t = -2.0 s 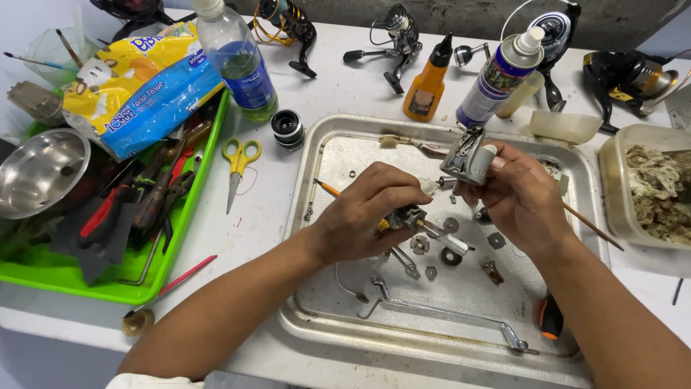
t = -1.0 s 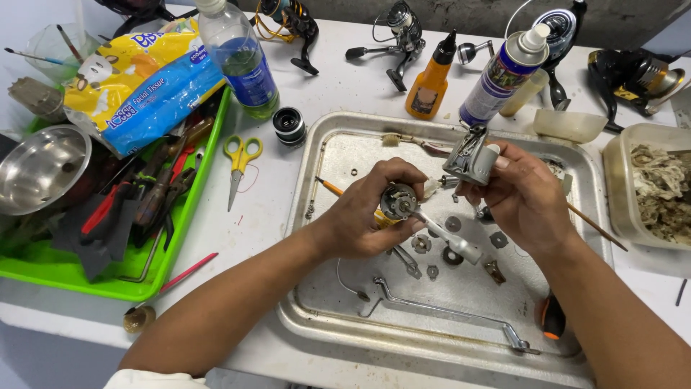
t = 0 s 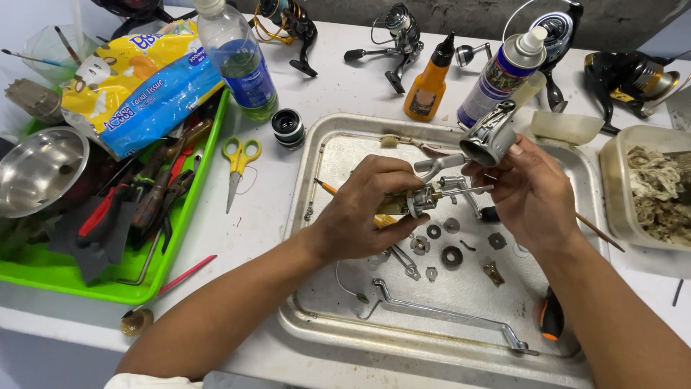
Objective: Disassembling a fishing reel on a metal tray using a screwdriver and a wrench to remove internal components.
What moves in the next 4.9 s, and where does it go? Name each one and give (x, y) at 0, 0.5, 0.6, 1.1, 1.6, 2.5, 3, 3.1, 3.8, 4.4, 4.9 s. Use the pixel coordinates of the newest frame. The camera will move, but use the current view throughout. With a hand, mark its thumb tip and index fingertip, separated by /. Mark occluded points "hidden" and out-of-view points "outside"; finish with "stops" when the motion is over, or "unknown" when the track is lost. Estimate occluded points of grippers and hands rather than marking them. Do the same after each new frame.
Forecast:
fishing reel body with shaft and silver foot: (412, 200) (417, 209) (418, 209) (411, 205) (410, 193) (405, 188) (409, 193) (413, 196) (431, 226) (429, 228) (405, 190)
silver reel rotor: (489, 137) (485, 142) (484, 142) (490, 151) (503, 150) (502, 150) (503, 151) (504, 150) (509, 151) (512, 153) (520, 153)
left hand: (425, 218)/(418, 181) (420, 216)/(423, 196) (419, 212)/(425, 200) (426, 208)/(426, 208) (420, 206)/(413, 176) (417, 205)/(400, 176) (418, 210)/(407, 188) (417, 208)/(410, 194) (430, 246)/(436, 256) (425, 238)/(428, 249) (409, 201)/(402, 173)
right hand: (512, 149)/(484, 139) (508, 152)/(480, 141) (506, 154)/(480, 143) (515, 163)/(482, 143) (525, 164)/(493, 147) (524, 163)/(492, 144) (525, 165)/(493, 147) (526, 164)/(493, 149) (530, 163)/(495, 154) (532, 164)/(496, 158) (540, 165)/(501, 155)

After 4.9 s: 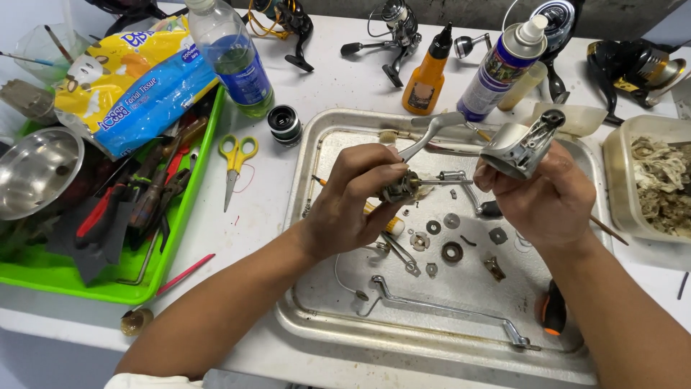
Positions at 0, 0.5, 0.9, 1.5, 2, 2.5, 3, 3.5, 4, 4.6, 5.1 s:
fishing reel body with shaft and silver foot: (402, 187) (400, 176) (401, 176) (396, 183) (400, 172) (394, 161) (390, 156) (390, 159) (391, 161) (387, 164) (381, 166)
silver reel rotor: (519, 147) (506, 150) (503, 152) (504, 153) (498, 156) (495, 159) (493, 169) (492, 186) (499, 179) (490, 185) (478, 193)
left hand: (406, 198)/(398, 169) (411, 191)/(401, 155) (412, 192)/(400, 153) (410, 194)/(401, 166) (412, 189)/(403, 153) (398, 180)/(395, 141) (392, 176)/(389, 129) (387, 174)/(395, 132) (390, 178)/(396, 135) (381, 183)/(394, 142) (372, 184)/(388, 149)
right hand: (540, 158)/(500, 149) (528, 162)/(492, 156) (527, 162)/(495, 155) (529, 163)/(494, 156) (524, 166)/(496, 150) (522, 169)/(490, 149) (518, 175)/(488, 158) (521, 184)/(482, 167) (525, 179)/(486, 162) (519, 182)/(481, 165) (506, 186)/(476, 170)

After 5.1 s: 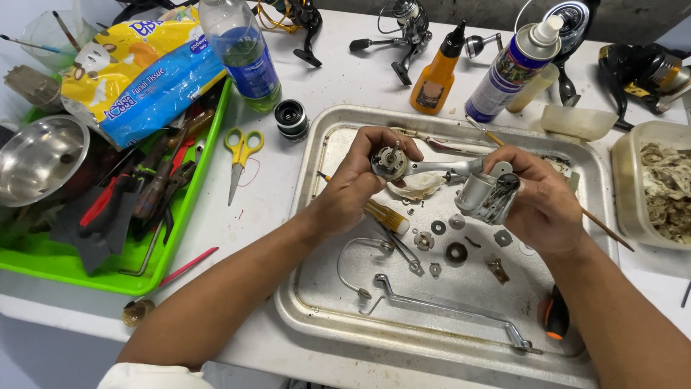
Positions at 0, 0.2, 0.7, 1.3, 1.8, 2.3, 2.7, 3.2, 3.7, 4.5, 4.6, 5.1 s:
fishing reel body with shaft and silver foot: (391, 164) (390, 165) (389, 166) (394, 166) (392, 170) (400, 177) (401, 178) (408, 174) (414, 185) (412, 196) (411, 196) (416, 189)
silver reel rotor: (488, 194) (486, 196) (483, 200) (492, 190) (491, 193) (494, 183) (490, 176) (488, 172) (503, 174) (501, 187) (499, 186) (502, 193)
left hand: (381, 182)/(399, 146) (383, 182)/(398, 147) (381, 185)/(396, 153) (386, 184)/(404, 153) (388, 190)/(404, 158) (392, 172)/(407, 155) (386, 165)/(407, 155) (402, 194)/(414, 155) (419, 212)/(423, 164) (425, 221)/(426, 177) (426, 222)/(426, 179) (425, 216)/(428, 171)
right hand: (516, 188)/(486, 170) (514, 187)/(484, 172) (508, 188)/(483, 177) (521, 185)/(488, 170) (520, 187)/(489, 169) (521, 179)/(490, 164) (518, 174)/(488, 159) (516, 173)/(489, 156) (527, 172)/(486, 164) (527, 174)/(482, 173) (526, 174)/(480, 173) (531, 185)/(483, 175)

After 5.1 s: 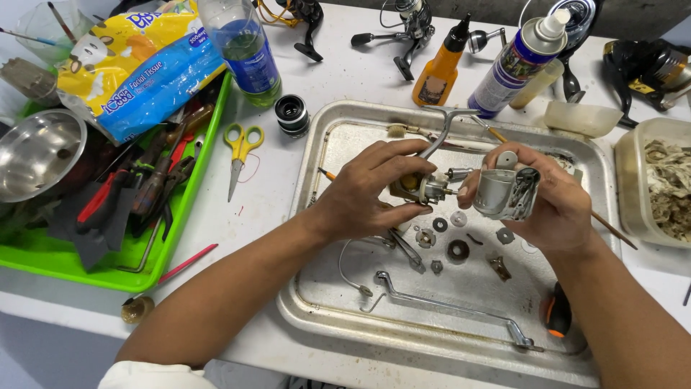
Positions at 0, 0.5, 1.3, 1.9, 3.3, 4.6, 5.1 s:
fishing reel body with shaft and silver foot: (419, 186) (422, 185) (421, 187) (420, 188) (418, 186) (379, 132) (371, 147)
silver reel rotor: (506, 190) (516, 195) (516, 194) (507, 190) (501, 183) (483, 158) (477, 159)
left hand: (427, 213)/(431, 167) (424, 208)/(431, 167) (425, 211)/(426, 168) (425, 212)/(426, 169) (417, 214)/(423, 168) (378, 149)/(383, 114) (364, 159)/(376, 124)
right hand: (537, 182)/(487, 172) (533, 176)/(494, 175) (536, 179)/(496, 171) (537, 171)/(491, 169) (529, 163)/(486, 165) (507, 145)/(488, 141) (506, 147)/(488, 142)

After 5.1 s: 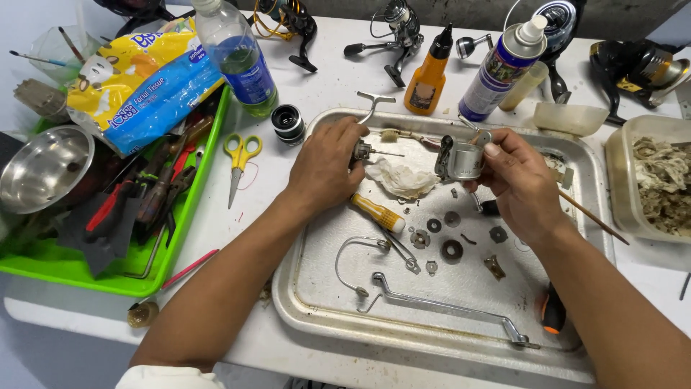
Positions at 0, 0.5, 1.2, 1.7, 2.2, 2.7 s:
fishing reel body with shaft and silver foot: (360, 151) (358, 151) (352, 152) (350, 148) (334, 130) (334, 130)
silver reel rotor: (460, 160) (445, 160) (424, 148) (405, 144) stops
left hand: (357, 164)/(367, 130) (355, 163)/(364, 129) (348, 162)/(360, 130) (349, 167)/(363, 123) (395, 180)/(397, 158) (404, 192)/(394, 186)
right hand: (490, 148)/(474, 144) (472, 159)/(468, 148) (444, 154)/(451, 143) (422, 156)/(431, 140) (416, 182)/(419, 176) (413, 185)/(405, 172)

